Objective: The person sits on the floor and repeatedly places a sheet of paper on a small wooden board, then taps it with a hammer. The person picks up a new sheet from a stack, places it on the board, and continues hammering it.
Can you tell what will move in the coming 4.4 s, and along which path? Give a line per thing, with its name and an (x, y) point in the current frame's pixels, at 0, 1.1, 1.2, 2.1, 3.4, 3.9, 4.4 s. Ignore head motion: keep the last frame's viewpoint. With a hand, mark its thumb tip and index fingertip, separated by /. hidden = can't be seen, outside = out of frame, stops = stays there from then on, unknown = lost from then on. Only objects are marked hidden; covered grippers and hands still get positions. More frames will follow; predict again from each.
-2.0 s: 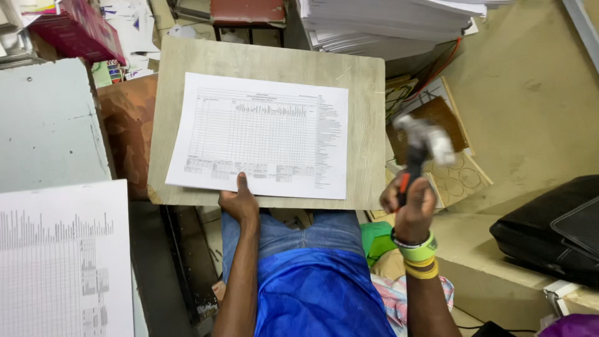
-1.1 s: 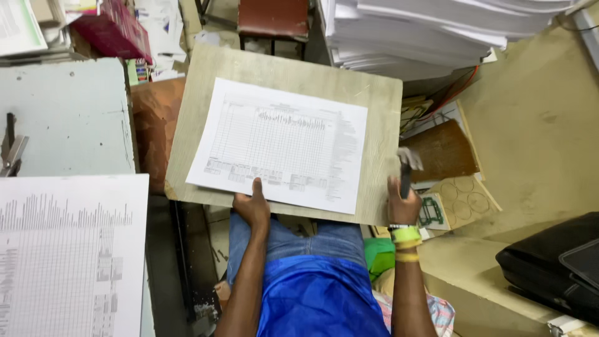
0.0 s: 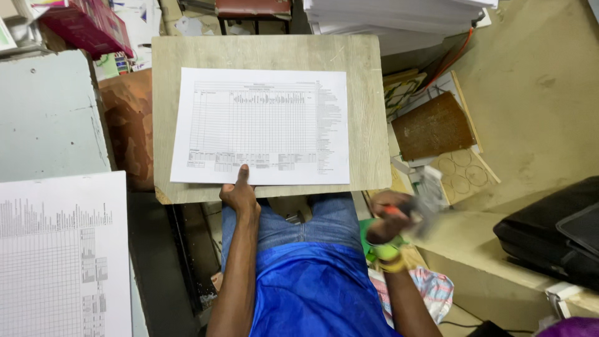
claw hammer with black and orange handle: (415, 206) (392, 107) (442, 85) (365, 155) (394, 192) (399, 172) (367, 198)
white printed form sheets: (262, 126) (260, 121) (259, 122) outside outside stops
white printed form sheets: hidden hidden hidden outside outside (368, 35) (275, 167)
left hand: (245, 174)/(238, 175) (248, 173)/(240, 174) (247, 174)/(239, 175) (18, 216)/outside outside outside (314, 250)/(310, 259)
right hand: (405, 213)/(392, 204) (403, 121)/(380, 137) (419, 109)/(389, 118) (367, 159)/(355, 166) (389, 201)/(380, 204) (380, 190)/(375, 188) (336, 200)/(349, 205)

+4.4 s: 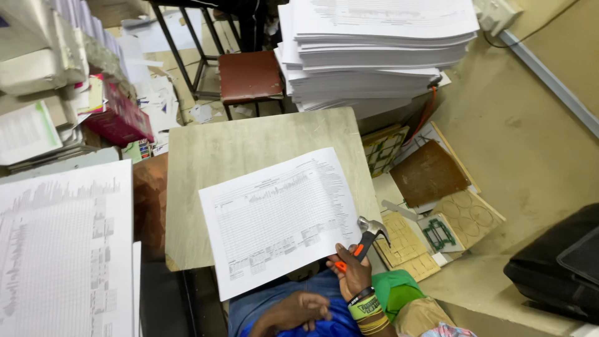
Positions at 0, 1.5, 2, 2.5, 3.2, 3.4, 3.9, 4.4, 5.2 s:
claw hammer with black and orange handle: (366, 242) (377, 239) (366, 237) (357, 233) (353, 237) (406, 245) (397, 198) (340, 195) (348, 166)
white printed form sheets: (279, 220) (269, 186) (266, 191) (262, 189) (262, 187) (263, 184) (261, 192) stops
left hand: (320, 296)/(318, 307) (288, 230)/(278, 232) (287, 228)/(280, 235) (269, 220)/(264, 229) (259, 226)/(256, 240) (259, 227)/(258, 240) (260, 233)/(260, 245) (262, 231)/(263, 246) (263, 236)/(265, 250)
right hand: (337, 246)/(350, 250) (383, 247)/(371, 252) (374, 237)/(364, 250) (361, 234)/(360, 250) (362, 238)/(356, 254) (382, 252)/(371, 250) (380, 200)/(375, 196) (348, 195)/(343, 213) (357, 170)/(353, 187)

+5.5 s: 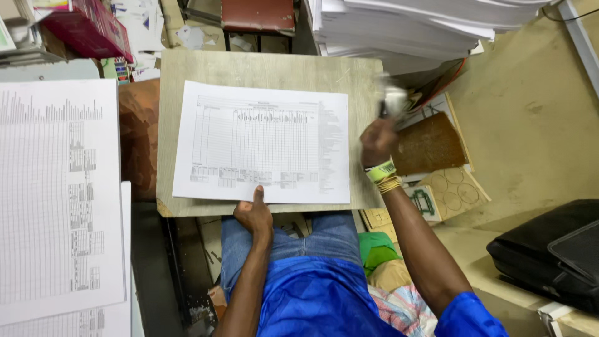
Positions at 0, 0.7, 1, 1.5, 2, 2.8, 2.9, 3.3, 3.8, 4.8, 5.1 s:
claw hammer with black and orange handle: (386, 108) (418, 105) (401, 99) (436, 147) (359, 161) (358, 197) (384, 183) (380, 163) (404, 155) (358, 118) (378, 143)
white printed form sheets: (264, 144) (264, 147) (263, 149) (263, 147) (262, 146) (261, 141) (266, 138) (261, 144) (263, 146) (264, 144) (215, 116)
left hand: (261, 193)/(262, 209) (260, 193)/(262, 204) (260, 195)/(261, 204) (258, 193)/(257, 195) (258, 194)/(257, 197) (256, 186)/(254, 189) (258, 185)/(257, 189) (258, 188)/(261, 198) (257, 189)/(260, 197) (256, 188)/(253, 187) (198, 176)/(191, 171)
right hand: (374, 118)/(366, 129) (400, 116)/(385, 118) (396, 117)/(376, 134) (429, 157)/(399, 162) (366, 165)/(359, 186) (366, 202)/(360, 220) (388, 201)/(374, 216) (398, 176)/(376, 195) (392, 161)/(375, 173) (364, 121)/(359, 145) (386, 143)/(371, 161)

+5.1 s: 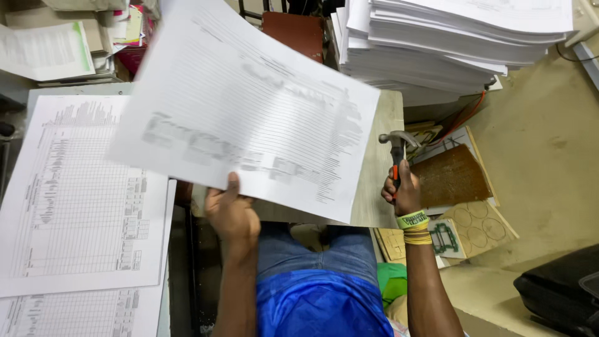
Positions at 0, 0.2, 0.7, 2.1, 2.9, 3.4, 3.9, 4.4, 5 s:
claw hammer with black and orange handle: (397, 157) (397, 159) (403, 180) (410, 192) (393, 215) (454, 189) (452, 219) (379, 201) (398, 158)
white printed form sheets: (253, 122) (119, 143) (86, 164) stops
white printed form sheets: (473, 9) (473, 9) (473, 9) (366, 86) (300, 163) (296, 146) (294, 151) (293, 146) (284, 158)
left hand: (232, 175)/(226, 171) (137, 229)/(112, 223) (129, 246)/(156, 231) (299, 20)/(307, 20) (275, 196)/(278, 202) (280, 193)/(270, 190) (283, 196)/(268, 195) (281, 195)/(273, 196) (274, 199)/(267, 209)
right hand: (404, 158)/(390, 175) (406, 162)/(390, 178) (409, 185)/(395, 200) (396, 200)/(390, 196) (365, 215)/(373, 221) (449, 209)/(426, 202) (430, 220)/(413, 213) (388, 211)/(384, 224) (406, 163)/(393, 177)

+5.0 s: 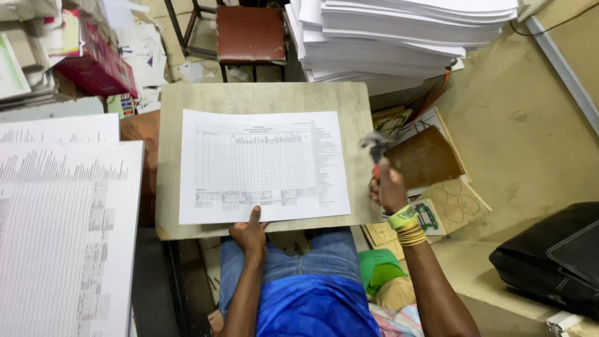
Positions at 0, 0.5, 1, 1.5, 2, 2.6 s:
claw hammer with black and orange handle: (377, 156) (395, 115) (384, 96) (412, 83) (364, 115) (356, 162)
right hand: (386, 161)/(374, 176) (410, 123)/(383, 139) (379, 109)/(362, 126) (412, 102)/(388, 103) (362, 131)/(355, 142) (368, 164)/(365, 181)

